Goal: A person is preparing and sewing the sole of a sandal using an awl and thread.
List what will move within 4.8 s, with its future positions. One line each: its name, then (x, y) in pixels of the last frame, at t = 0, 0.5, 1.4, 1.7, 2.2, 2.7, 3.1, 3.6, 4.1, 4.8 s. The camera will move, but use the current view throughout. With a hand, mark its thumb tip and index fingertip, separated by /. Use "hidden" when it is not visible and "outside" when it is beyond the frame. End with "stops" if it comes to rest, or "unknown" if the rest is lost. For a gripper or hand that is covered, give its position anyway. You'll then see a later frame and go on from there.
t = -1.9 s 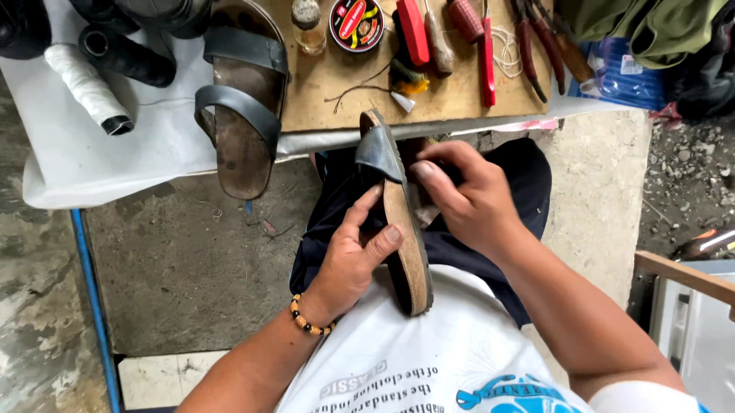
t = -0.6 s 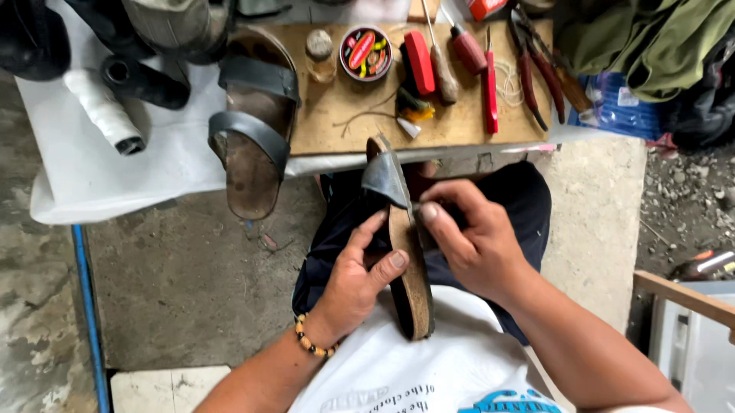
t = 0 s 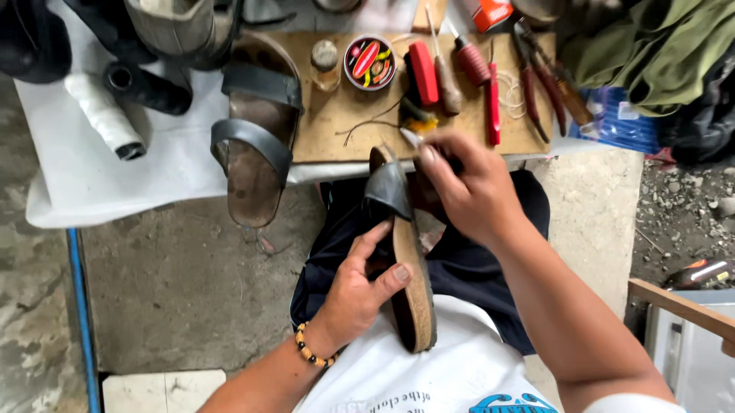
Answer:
cork-soled sandal with one black strap: (402, 245) (402, 250) (401, 246) (401, 243) (373, 195) (372, 225) (372, 218) (371, 213) (372, 210) (371, 216)
folded piece of dark sandpaper: (427, 179) (421, 140) (399, 147) (417, 171) (435, 182) (422, 188) (403, 110) (399, 141) (410, 158) (394, 104)
left hand: (405, 271)/(391, 223) (405, 274)/(390, 227) (406, 270)/(391, 220) (386, 234)/(355, 196) (412, 205)/(361, 117) (401, 216)/(371, 163) stops
right hand: (425, 155)/(424, 152) (407, 126)/(408, 123) (386, 136)/(389, 128) (422, 144)/(415, 137) (450, 158)/(437, 143) (429, 166)/(424, 153) (385, 96)/(387, 84) (383, 126)/(383, 113) (394, 143)/(396, 132) (376, 92)/(376, 84)

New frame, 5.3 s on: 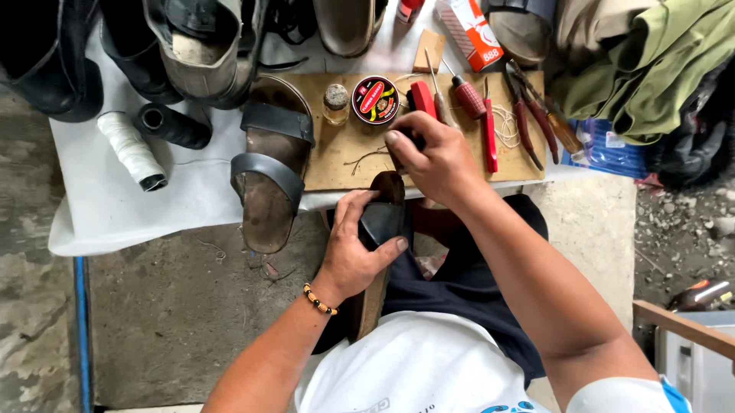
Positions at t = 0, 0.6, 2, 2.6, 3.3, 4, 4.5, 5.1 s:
cork-soled sandal with one black strap: (379, 241) (379, 232) (371, 229) (369, 233) (371, 233) (369, 235) (382, 249) (432, 245)
folded piece of dark sandpaper: (405, 147) (418, 224) (405, 213) (404, 207) (401, 181) (414, 235) (435, 225) (475, 244)
left hand: (406, 242)/(379, 190) (391, 258)/(376, 230) (394, 238)/(377, 228) (395, 247)/(377, 236) (392, 241)/(376, 236) (397, 243)/(377, 240) (416, 267)/(391, 266) (449, 338)/(433, 279)
right hand: (390, 137)/(390, 127) (421, 205)/(409, 192) (396, 202)/(393, 193) (391, 197)/(389, 189) (392, 163)/(392, 162) (408, 223)/(400, 219) (437, 198)/(425, 200) (485, 224)/(469, 214)

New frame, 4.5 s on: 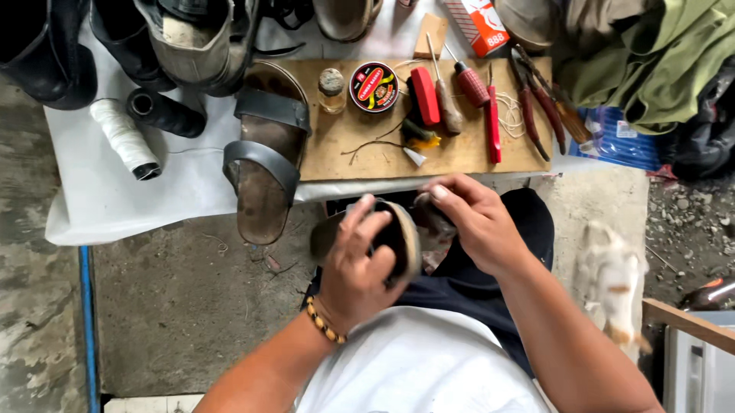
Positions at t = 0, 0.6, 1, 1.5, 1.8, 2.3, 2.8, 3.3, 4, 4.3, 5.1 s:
cork-soled sandal with one black strap: (377, 239) (424, 233) (415, 235) (411, 239) (416, 250) (416, 249) (413, 250) (412, 251) (409, 250) (399, 260) (393, 254)
folded piece of dark sandpaper: (432, 215) (471, 233) (465, 248) (468, 309) (473, 224) (456, 222) (457, 225) (470, 245) (457, 279) (436, 256) (414, 233)
left hand: (411, 257)/(385, 257) (441, 329)/(426, 268) (418, 255)/(404, 186) (436, 258)/(408, 199) (438, 273)/(416, 218) (438, 278)/(421, 223) (436, 283)/(418, 222) (431, 280)/(415, 222) (428, 285)/(414, 225) (413, 288)/(383, 224) (413, 286)/(403, 285)
right hand: (434, 186)/(422, 188) (482, 212)/(466, 201) (472, 235)/(460, 220) (471, 282)/(462, 270) (475, 197)/(468, 195) (456, 195)/(454, 198) (458, 196)/(450, 196) (479, 208)/(467, 214) (454, 251)/(447, 249) (439, 227)/(428, 222) (405, 212)/(405, 208)

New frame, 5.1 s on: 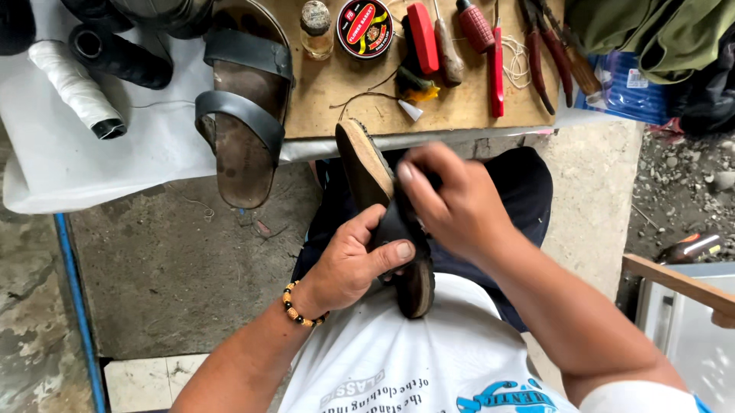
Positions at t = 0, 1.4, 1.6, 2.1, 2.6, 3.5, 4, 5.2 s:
cork-soled sandal with one black strap: (390, 216) (390, 217) (389, 220) (391, 217) (390, 218) (387, 219) (375, 225) (370, 250)
folded piece of dark sandpaper: (413, 193) (402, 145) (383, 149) (372, 135) (372, 136) (372, 139) (427, 136) (479, 130)
left hand: (411, 249)/(401, 248) (412, 247)/(401, 247) (414, 250)/(403, 249) (413, 246)/(402, 246) (412, 249)/(400, 247) (409, 247)/(399, 245) (386, 250)/(372, 239) (327, 261)/(316, 261)
right hand: (404, 170)/(403, 165) (392, 114)/(389, 111) (366, 130)/(366, 121) (358, 109)/(361, 103) (361, 108)/(361, 107) (360, 119)/(360, 117) (431, 102)/(411, 106) (450, 119)/(445, 108)

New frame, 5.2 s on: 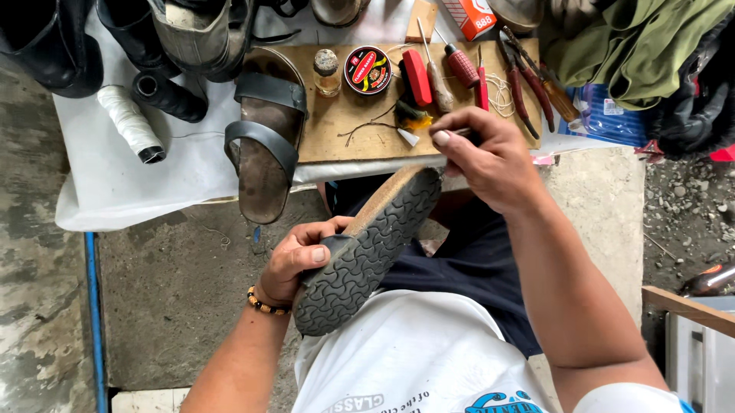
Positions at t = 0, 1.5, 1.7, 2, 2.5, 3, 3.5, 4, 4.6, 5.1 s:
cork-soled sandal with one black strap: (367, 249) (368, 245) (367, 244) (367, 243) (367, 240) (367, 244) (365, 241) (365, 240) (362, 236) (356, 204)
folded piece of dark sandpaper: (462, 143) (448, 168) (469, 141) (457, 160) (457, 161) (455, 152) (456, 158) (457, 156) (449, 149) (436, 178)
left hand: (329, 256)/(320, 260) (325, 248)/(320, 251) (321, 248)/(317, 252) (319, 246)/(316, 249) (320, 246)/(317, 249) (326, 248)/(320, 251) (321, 243)/(319, 249) (316, 238)/(317, 243) (316, 239)/(320, 243) (360, 224)/(344, 234)
right hand: (436, 135)/(431, 126) (419, 173)/(414, 163) (439, 140)/(433, 136) (427, 163)/(423, 150) (427, 162)/(422, 143) (428, 155)/(422, 148) (427, 159)/(423, 147) (434, 146)/(430, 136) (430, 136)/(427, 133) (439, 154)/(426, 146)

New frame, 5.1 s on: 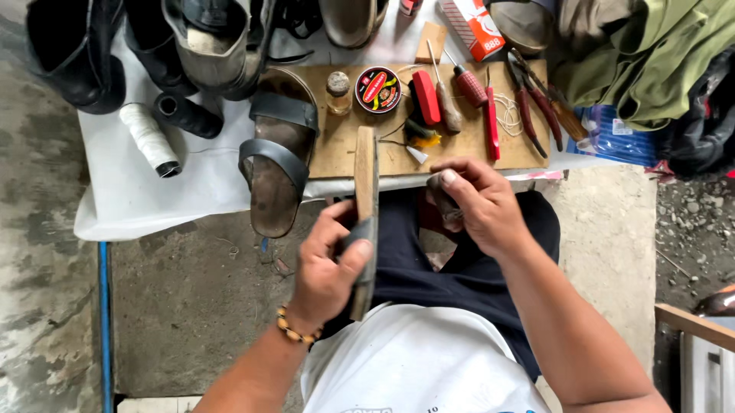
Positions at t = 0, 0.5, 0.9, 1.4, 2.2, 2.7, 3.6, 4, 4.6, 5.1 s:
cork-soled sandal with one black strap: (364, 223) (378, 226) (376, 224) (376, 220) (376, 220) (377, 220) (400, 234) (423, 248) (429, 253) (429, 255)
folded piece of dark sandpaper: (443, 197) (399, 220) (383, 133) (396, 181) (384, 127) (381, 126) (447, 219) (484, 251) (504, 195) (487, 206)
left hand: (368, 242)/(352, 251) (392, 252)/(376, 261) (389, 253)/(373, 260) (386, 255)/(372, 257) (387, 252)/(370, 254) (388, 252)/(370, 254) (444, 260)/(405, 157) (460, 273)/(424, 181) (470, 282)/(429, 190) (473, 288)/(431, 190)
right hand: (446, 174)/(434, 166) (399, 206)/(396, 198) (382, 114)/(382, 111) (383, 169)/(384, 168) (385, 105)/(385, 112) (376, 108)/(380, 116) (455, 198)/(438, 181) (468, 235)/(460, 224) (520, 156)/(506, 148) (489, 163)/(478, 164)

